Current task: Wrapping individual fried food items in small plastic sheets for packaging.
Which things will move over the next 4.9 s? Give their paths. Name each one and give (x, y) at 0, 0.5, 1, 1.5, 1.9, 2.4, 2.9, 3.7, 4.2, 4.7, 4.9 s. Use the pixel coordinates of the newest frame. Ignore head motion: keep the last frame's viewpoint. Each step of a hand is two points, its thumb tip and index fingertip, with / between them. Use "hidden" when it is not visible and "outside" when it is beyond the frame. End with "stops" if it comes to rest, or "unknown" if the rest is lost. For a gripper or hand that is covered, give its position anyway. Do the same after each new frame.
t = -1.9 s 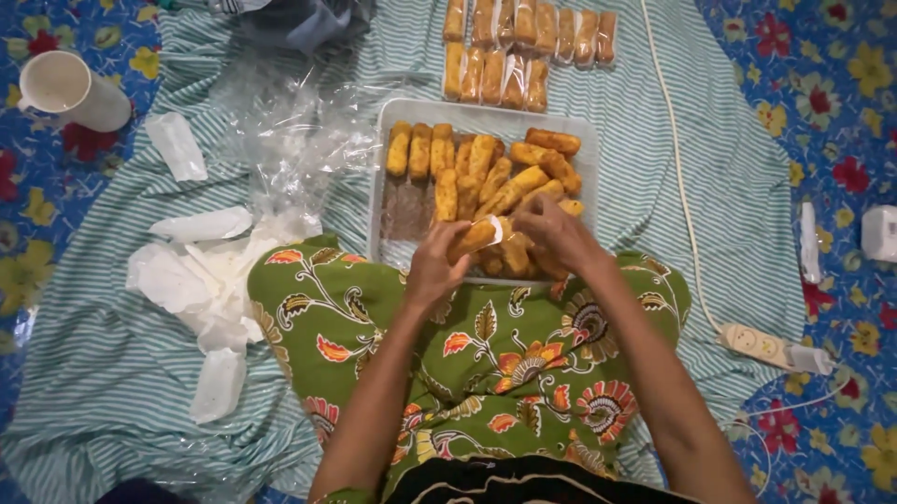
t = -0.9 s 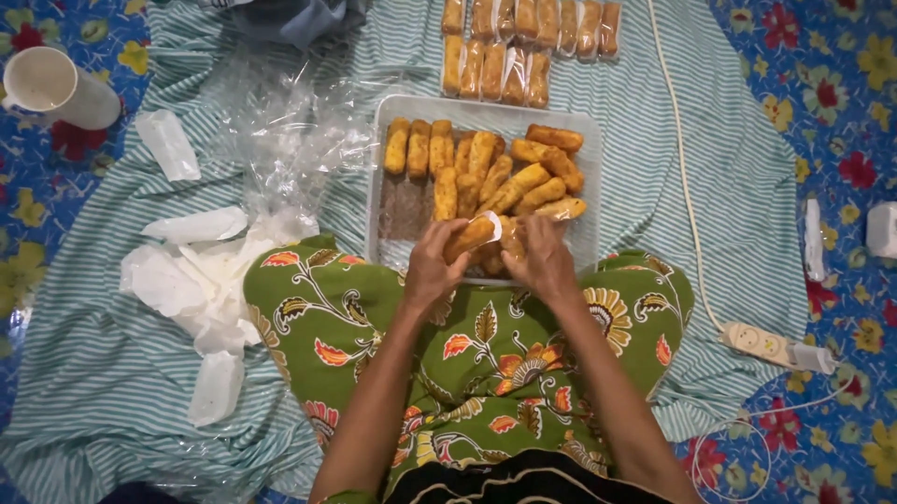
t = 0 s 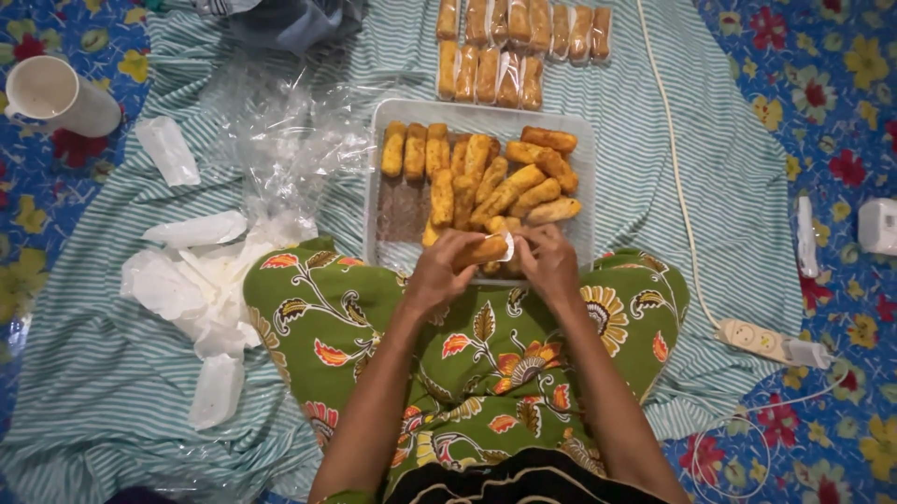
fried roll in white paper liner: (488, 249) (482, 242) (469, 235) (468, 230) (477, 238) (474, 231) (471, 227) (488, 232) (495, 227) (491, 214) (489, 211)
small clear plastic wrapper: (538, 225) (531, 210) (517, 198) (520, 195) (533, 209) (526, 196) (525, 191) (531, 195) (530, 191) (518, 187) (512, 189)
left hand: (475, 270)/(486, 236) (475, 268)/(480, 227) (473, 260)/(475, 219) (467, 255)/(471, 222) (473, 261)/(476, 230) (473, 252)/(458, 209) (474, 245)/(455, 207) (479, 261)/(462, 226) (477, 258)/(465, 234) (471, 250)/(460, 230) (470, 248)/(457, 228)
right hand: (515, 243)/(515, 236) (505, 238)/(503, 231) (484, 234)/(478, 228) (489, 235)/(515, 220) (548, 216)/(537, 196) (518, 205)/(508, 185) (517, 208)/(491, 194) (511, 209)/(512, 189) (504, 209)/(506, 189) (473, 219)/(476, 197) (476, 219)/(465, 205)

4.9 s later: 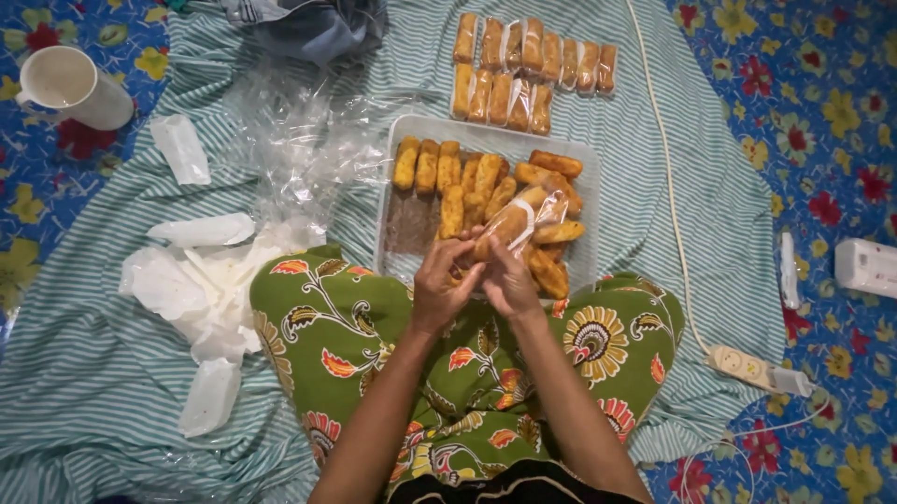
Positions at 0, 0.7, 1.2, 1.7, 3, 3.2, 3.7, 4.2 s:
fried roll in white paper liner: (503, 230) (492, 227) (499, 231) (496, 236) (493, 234) (504, 232) (511, 264) (502, 281)
small clear plastic wrapper: (527, 210) (509, 214) (512, 222) (509, 224) (491, 239) (501, 236) (516, 276) (511, 289)
left hand: (483, 265)/(472, 245) (469, 264)/(453, 243) (480, 276)/(459, 247) (465, 265)/(454, 255) (457, 258)/(447, 248) (472, 267)/(459, 254) (484, 276)/(472, 254) (487, 272)/(488, 259)
right hand: (490, 237)/(479, 222) (532, 207)/(500, 190) (525, 202)/(502, 199) (499, 216)/(490, 209) (453, 265)/(462, 254) (469, 257)/(480, 244) (509, 316)/(510, 295) (520, 315)/(492, 292)

